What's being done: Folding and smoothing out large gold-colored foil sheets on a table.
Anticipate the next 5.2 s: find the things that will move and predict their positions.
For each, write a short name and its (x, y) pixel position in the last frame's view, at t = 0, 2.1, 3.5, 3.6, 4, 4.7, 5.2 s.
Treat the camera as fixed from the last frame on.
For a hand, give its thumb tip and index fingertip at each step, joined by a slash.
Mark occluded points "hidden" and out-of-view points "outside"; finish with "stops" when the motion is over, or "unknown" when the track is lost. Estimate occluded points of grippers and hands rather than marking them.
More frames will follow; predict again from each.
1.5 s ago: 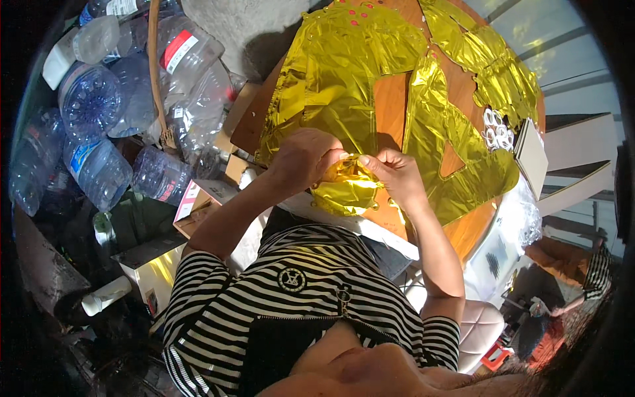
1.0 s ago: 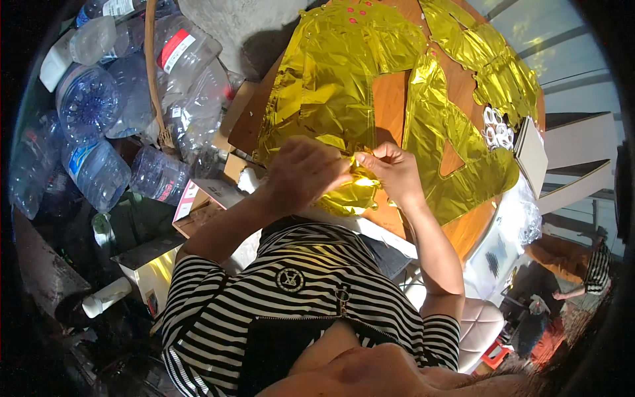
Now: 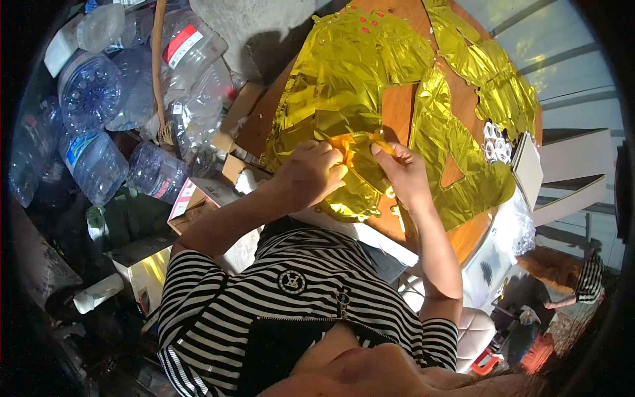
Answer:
gold foil letter balloon: (352, 159) hidden (462, 169) (459, 167) (445, 166) stops
left hand: (338, 186)/(342, 170) (462, 50)/(440, 46) (443, 105)/(420, 90) (424, 91)/(402, 77) (417, 82)/(405, 71) (418, 77)/(406, 67) (407, 79)/(393, 61)

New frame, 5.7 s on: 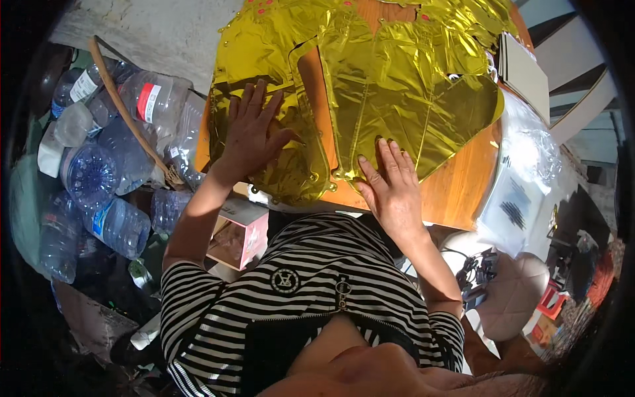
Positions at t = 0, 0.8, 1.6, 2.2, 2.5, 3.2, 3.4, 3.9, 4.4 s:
gold foil letter balloon with lobes: (471, 15) (471, 15) (472, 3) (470, 2) (473, 7) (474, 9) (469, 8) (480, 5) outside
left hand: (291, 133)/(278, 92) (372, 87)/(384, 53) unknown
right hand: (361, 184)/(364, 158) (438, 51)/(443, 44) (446, 15)/(450, 13) (455, 7)/(453, 11) (455, 16)/(457, 10) (467, 19)/(467, 17) (470, 12)/(469, 17) (496, 10)/(500, 15) outside/(537, 5)

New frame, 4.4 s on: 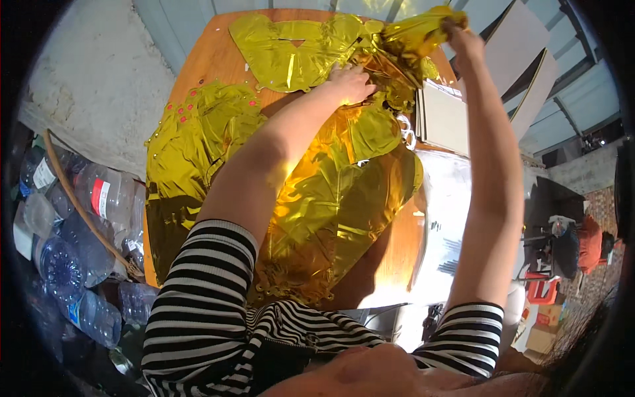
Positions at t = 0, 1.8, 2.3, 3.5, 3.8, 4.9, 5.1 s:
gold foil letter balloon with lobes: (412, 40) (430, 232) (390, 193) (351, 178) (347, 196) (310, 225) (312, 220)
left hand: (382, 89)/(374, 77) (440, 161)/(446, 140) (368, 80)/(367, 54) (311, 84)/(303, 89) (316, 134)/(312, 136) (274, 225)/(277, 199) (274, 225)/(277, 199)
right hand: (458, 26)/(458, 33) (367, 306)/(365, 297) (362, 305)/(358, 294) (352, 285)/(349, 287) (337, 287)/(334, 286) (306, 315)/(309, 296) (307, 295)/(303, 273)

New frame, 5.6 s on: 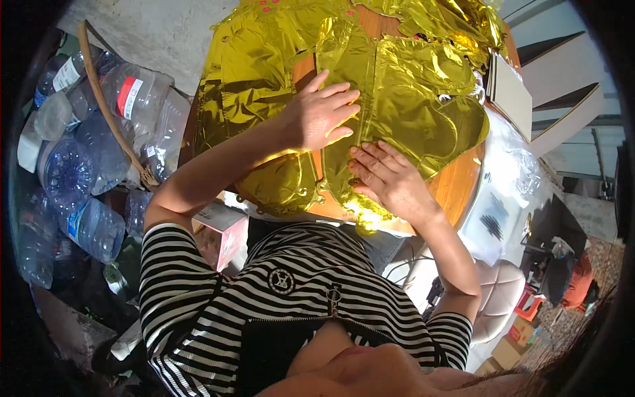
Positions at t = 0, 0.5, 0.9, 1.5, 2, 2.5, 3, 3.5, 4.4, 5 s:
gold foil letter balloon: (363, 114) (363, 114) (363, 114) (363, 114) (363, 114) (363, 114) (370, 138) (377, 133) (371, 134) (376, 129)
gold foil letter balloon with lobes: (412, 109) (412, 109) (412, 109) (412, 109) (412, 109) (417, 136) (428, 131) (438, 135) stops
left hand: (345, 131)/(356, 106) (353, 129)/(361, 105) (351, 126)/(362, 103) (340, 130)/(357, 108) (341, 132)/(356, 110) (346, 146)/(366, 119) (332, 192)/(335, 188) (333, 195)/(339, 192) (262, 175)/(257, 158) (342, 200)/(358, 187)
right hand: (359, 190)/(355, 164) (383, 202)/(386, 176) (394, 208)/(394, 197) (366, 241)/(367, 232) (367, 230)/(371, 225) (382, 218)/(386, 213) (391, 230)/(411, 199) (368, 236)/(386, 211) (404, 206)/(401, 201) (372, 214)/(381, 183)

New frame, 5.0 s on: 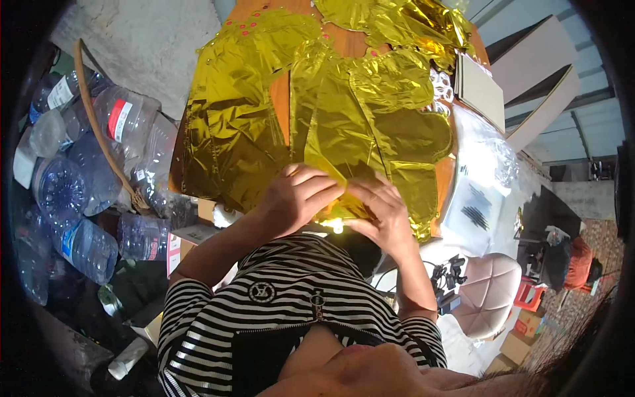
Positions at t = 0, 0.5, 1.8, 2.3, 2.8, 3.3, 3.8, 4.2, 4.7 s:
gold foil letter balloon: (347, 134) (349, 132) (349, 132) (349, 132) (421, 75) (353, 113) (329, 113) stops
gold foil letter balloon with lobes: (409, 134) (420, 131) (528, 126) (461, 99) (442, 121) stops
left hand: (323, 204)/(336, 189) (323, 222)/(321, 203) (321, 201)/(327, 194) (345, 217)/(354, 208) (328, 102)/(320, 67) (259, 217)/(255, 199) (254, 220)/(251, 204) (228, 204)/(197, 178) (231, 206)/(220, 187)
right hand: (352, 215)/(357, 184) (396, 165)/(423, 149) (551, 108)/(557, 101) (454, 90)/(463, 79) (489, 84)/(493, 71) (357, 198)/(348, 185) (324, 220)/(338, 193) (281, 216)/(261, 200) (276, 211)/(267, 196)

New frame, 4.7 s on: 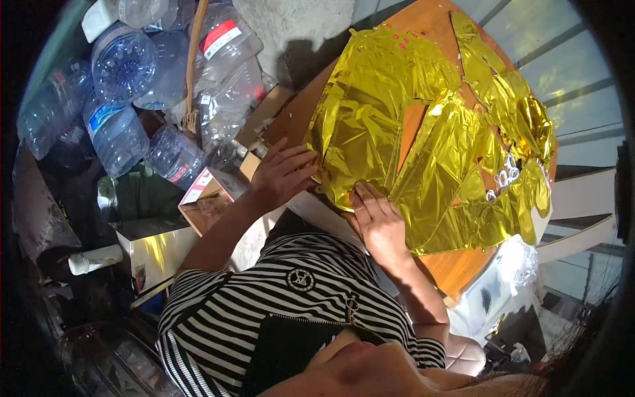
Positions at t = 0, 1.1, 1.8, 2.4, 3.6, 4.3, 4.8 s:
gold foil letter balloon: (365, 124) (362, 141) (366, 148) (375, 128) (509, 8) (567, 108) (564, 134)
left hand: (311, 187)/(316, 165) (337, 170)/(344, 161) (326, 170)/(332, 163) (368, 146)/(370, 139) (393, 108)/(406, 87) (440, 79)/(446, 47) (488, 103)/(484, 94)
right hand: (352, 215)/(354, 199) (362, 192)/(373, 196) (381, 170)/(390, 176) (397, 136)/(405, 136) unknown

